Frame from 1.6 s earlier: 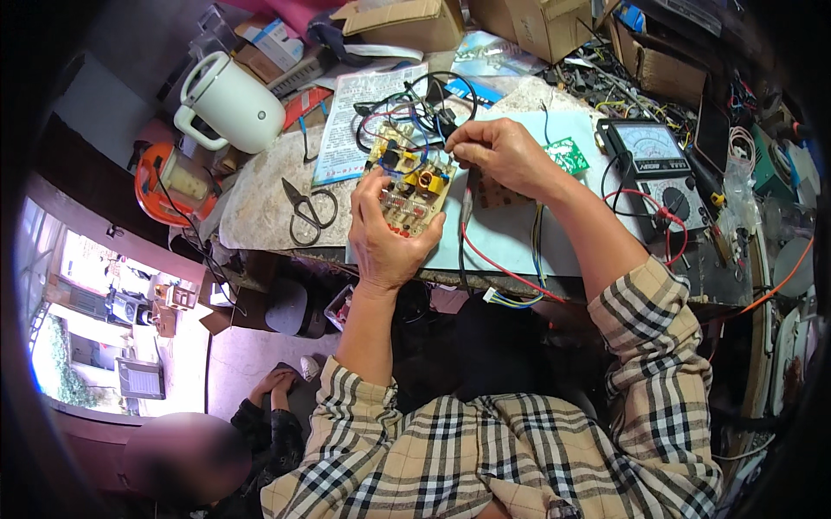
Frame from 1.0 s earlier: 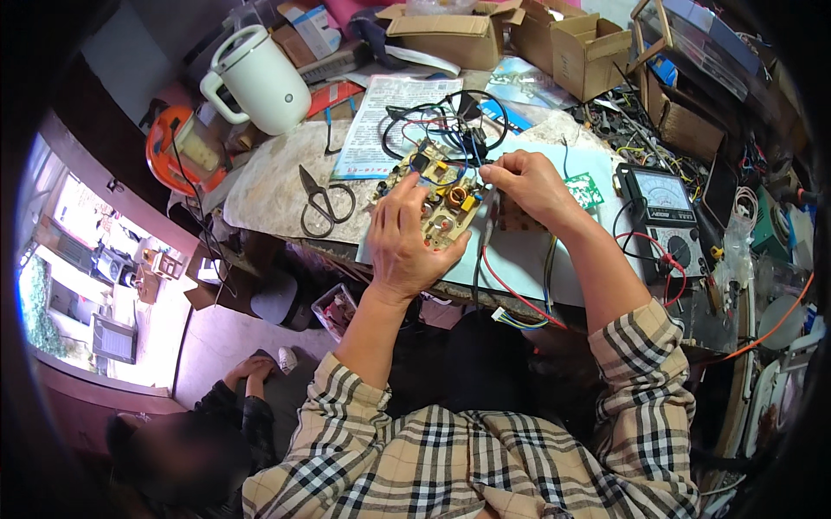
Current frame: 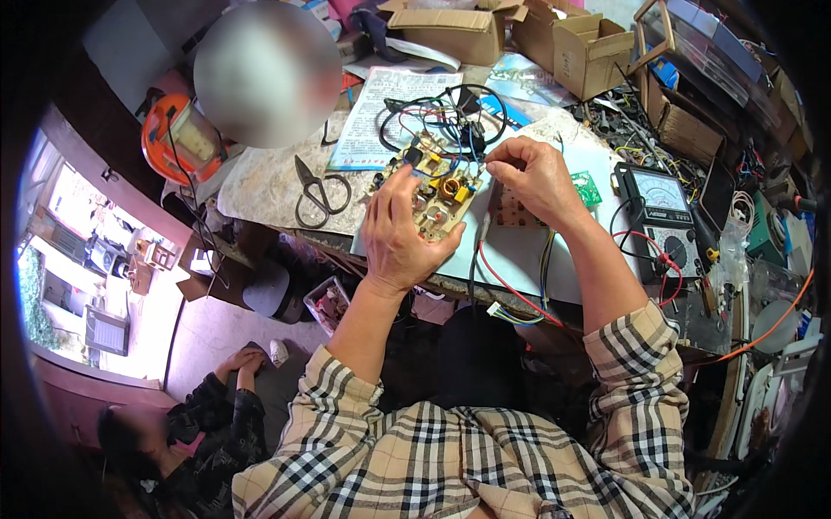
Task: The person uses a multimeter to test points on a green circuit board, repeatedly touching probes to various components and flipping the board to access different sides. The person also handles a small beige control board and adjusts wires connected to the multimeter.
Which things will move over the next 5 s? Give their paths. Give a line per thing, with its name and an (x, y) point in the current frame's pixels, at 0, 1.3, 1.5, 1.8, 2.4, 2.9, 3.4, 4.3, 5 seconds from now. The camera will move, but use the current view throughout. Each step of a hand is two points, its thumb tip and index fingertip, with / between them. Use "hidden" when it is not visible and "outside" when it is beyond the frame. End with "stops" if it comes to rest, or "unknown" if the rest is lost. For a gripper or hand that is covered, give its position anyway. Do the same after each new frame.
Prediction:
left hand: (454, 223)/(419, 177) (457, 226)/(429, 179) (458, 227)/(429, 179) (459, 229)/(429, 179) (458, 224)/(430, 174) (454, 228)/(401, 180) (447, 243)/(395, 188) (448, 244)/(411, 188) (447, 241)/(406, 191)
right hand: (491, 168)/(492, 165) (480, 175)/(483, 170) (482, 175)/(477, 169) (480, 179)/(475, 175) (459, 202)/(458, 191) (465, 209)/(461, 200) (468, 204)/(463, 198) (463, 212)/(462, 202) (466, 208)/(472, 197)

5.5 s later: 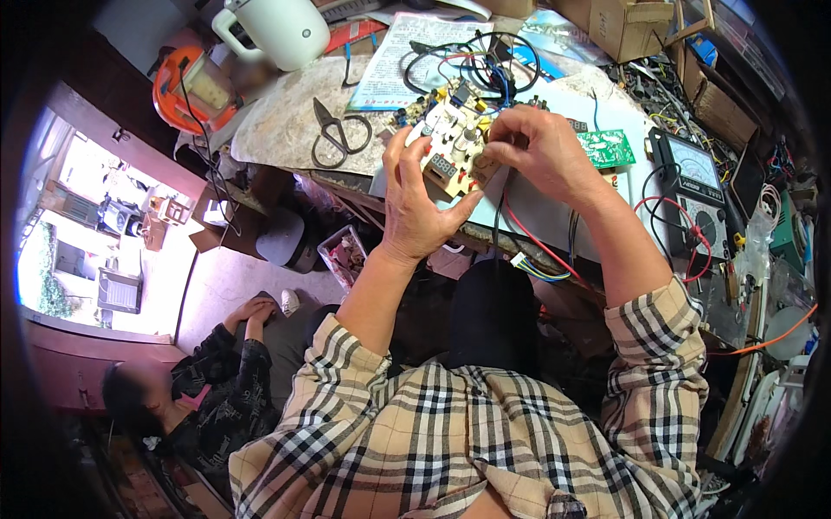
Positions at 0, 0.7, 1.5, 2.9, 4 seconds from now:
left hand: (475, 194)/(429, 136) (476, 195)/(430, 139) (474, 195)/(414, 126) (473, 195)/(422, 132) (470, 193)/(424, 131)
right hand: (490, 152)/(497, 143) (483, 187)/(473, 177) (483, 175)/(463, 159) (489, 155)/(485, 146) (475, 160)/(463, 108)

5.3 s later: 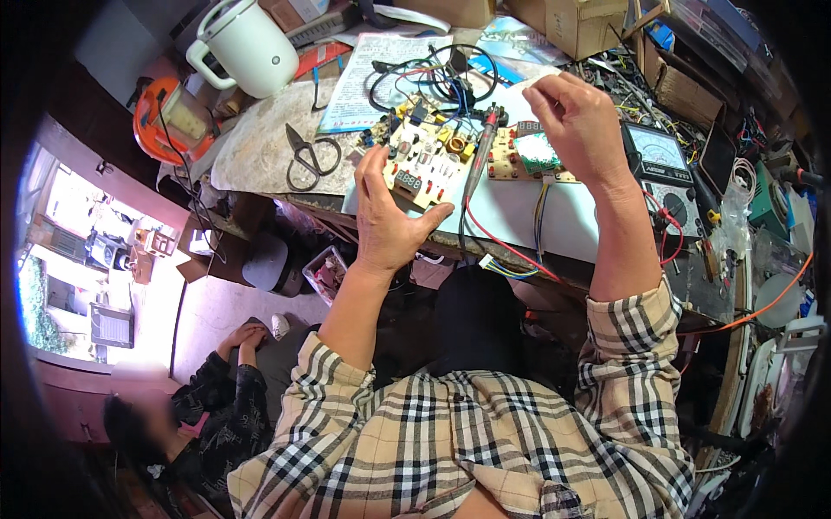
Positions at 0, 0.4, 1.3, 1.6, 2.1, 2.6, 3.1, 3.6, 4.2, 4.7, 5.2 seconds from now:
large circuit board with green underside and beige component side: (431, 158) (428, 159) (438, 148) (444, 150) (430, 140) (410, 134) (405, 127) (404, 132) stops
multimeter probe with red lead: (484, 147) (484, 147) (496, 155) (521, 130) (564, 113) (517, 114) (500, 125) (497, 128) (507, 118) stops
multimeter probe with black lead: (478, 153) (478, 153) (486, 151) (513, 123) (547, 97) (509, 104) (498, 117) (494, 124) (507, 113) stops
left hand: (447, 205)/(384, 148) (445, 208)/(387, 146) (458, 185)/(405, 119) (459, 196)/(408, 118) (450, 173)/(400, 114) (362, 128)/(429, 116) (349, 124)/(421, 110) (348, 127)/(421, 113) stops
right hand: (527, 93)/(533, 96) (500, 153)/(483, 149) (502, 144)/(492, 132) (512, 119)/(506, 102) (522, 79)/(518, 73) (503, 87)/(481, 96) (484, 102)/(473, 120) (478, 108)/(466, 122) (495, 95)/(481, 110) stops

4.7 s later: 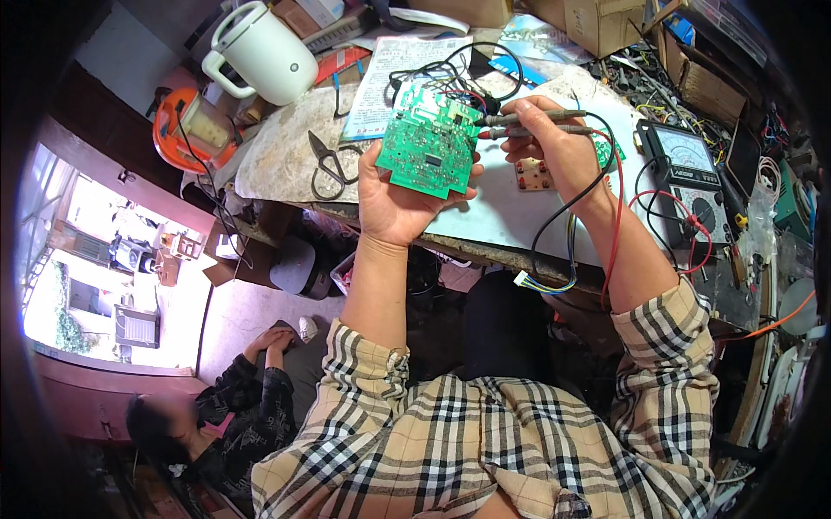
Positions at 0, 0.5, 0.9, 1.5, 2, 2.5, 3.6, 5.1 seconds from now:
multimeter probe with red lead: (534, 131) (535, 131) (534, 131) (550, 120) (548, 122) (543, 125) (550, 123) (532, 141)
multimeter probe with black lead: (531, 117) (533, 118) (531, 118) (548, 107) (547, 109) (543, 112) (547, 110) (527, 127)
right hand: (520, 102)/(501, 114) (523, 102)/(506, 115) (523, 102)/(506, 114) (542, 85)/(523, 102) (540, 87)/(520, 103) (535, 91)/(516, 107) (542, 87)/(524, 106) (511, 110)/(503, 131)

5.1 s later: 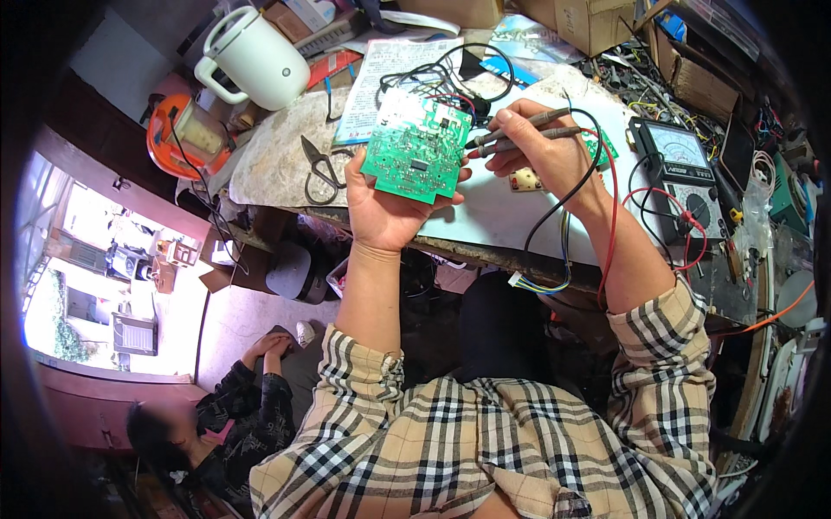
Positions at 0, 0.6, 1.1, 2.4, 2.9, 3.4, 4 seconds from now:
large circuit board with green underside and beige component side: (417, 145) (420, 146) (431, 147) (431, 149) (428, 150) (429, 150) (431, 135)
multimeter probe with red lead: (522, 141) (515, 156) (515, 161) (535, 150) (538, 139) (561, 121) (577, 115)
multimeter probe with black lead: (517, 127) (505, 142) (505, 147) (528, 135) (530, 125) (556, 99) (570, 96)
left hand: (360, 144)/(432, 124) (360, 143)/(433, 125) (367, 143)/(435, 126) (367, 146)/(443, 133) (365, 146)/(442, 132) (367, 146)/(443, 135) (450, 153)/(430, 125)
right hand: (500, 111)/(492, 132) (479, 142)/(470, 146) (478, 151)/(471, 153) (498, 127)/(491, 135) (501, 113)/(489, 118) (526, 92)/(519, 98) (548, 79)/(545, 103)

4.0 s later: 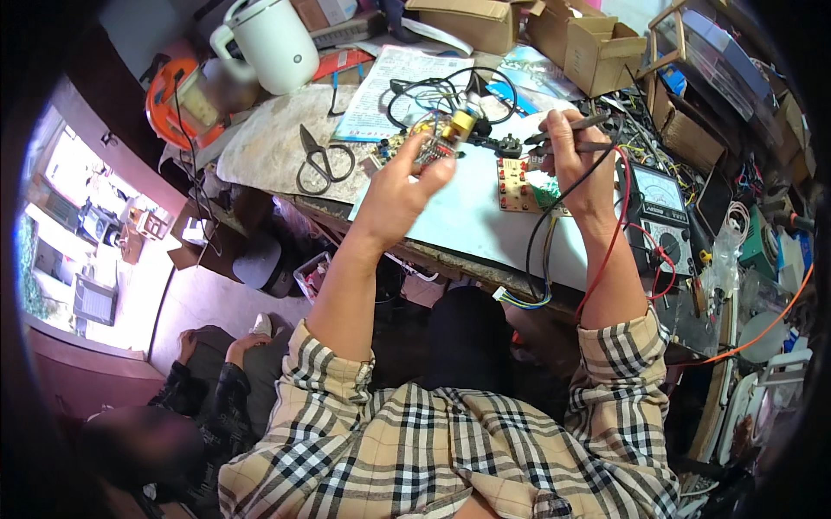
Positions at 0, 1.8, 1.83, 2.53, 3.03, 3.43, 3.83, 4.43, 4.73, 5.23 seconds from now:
large circuit board with green underside and beige component side: (435, 145) (421, 166) stops
multimeter probe with red lead: (571, 148) (568, 147) (564, 146) (548, 151) (556, 153) (585, 147) (575, 150) (551, 157) stops
multimeter probe with black lead: (567, 130) (462, 134) (462, 139) (454, 138) (462, 138) (463, 138) (470, 142) stops
left hand: (448, 165)/(429, 137) (490, 155)/(490, 157) (487, 156)/(487, 158) (485, 159)/(485, 161) (492, 159)/(491, 163) (496, 163)/(495, 165) (499, 163)/(498, 167) (491, 162)/(488, 167) stops
right hand: (551, 112)/(543, 133) (542, 115)/(537, 147) (539, 116)/(535, 147) (527, 118)/(525, 149) (533, 118)/(531, 149) (566, 104)/(560, 143) (555, 115)/(559, 148) (525, 127)/(536, 154) stops

